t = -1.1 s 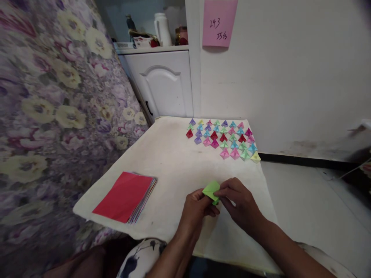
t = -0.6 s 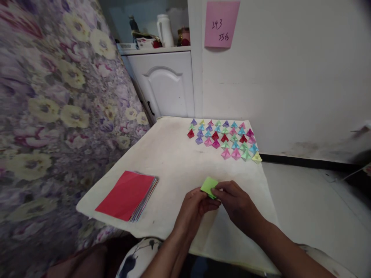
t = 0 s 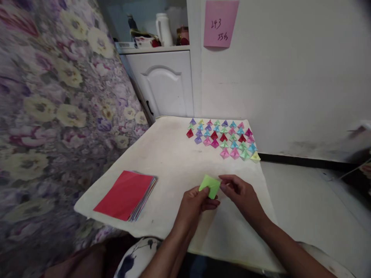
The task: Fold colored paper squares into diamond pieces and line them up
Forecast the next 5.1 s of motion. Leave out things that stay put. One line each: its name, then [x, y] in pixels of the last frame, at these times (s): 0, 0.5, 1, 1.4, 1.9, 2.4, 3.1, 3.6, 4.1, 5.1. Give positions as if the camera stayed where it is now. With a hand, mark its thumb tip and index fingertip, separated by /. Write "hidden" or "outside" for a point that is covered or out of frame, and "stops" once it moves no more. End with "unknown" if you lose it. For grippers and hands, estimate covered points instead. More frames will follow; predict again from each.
green folded paper: [210, 186] [216, 188] [215, 188] [215, 186] [213, 187] [220, 194] [221, 198] [220, 199] [211, 191] [213, 191]
left hand: [210, 187]/[215, 191] [215, 191]/[214, 192] [212, 189]/[214, 196] [219, 194]/[216, 194] [216, 191]/[216, 192] [221, 199]/[220, 201] [222, 199]/[217, 197] [220, 198]/[216, 198] [215, 193]/[211, 198] [217, 192]/[211, 197]
right hand: [221, 188]/[218, 183] [218, 192]/[224, 195] [220, 189]/[221, 194] [221, 189]/[223, 193] [221, 189]/[225, 195] [221, 188]/[225, 194] [222, 192]/[225, 196] [217, 197]/[219, 198] [215, 197]/[218, 199] [223, 195]/[219, 192]

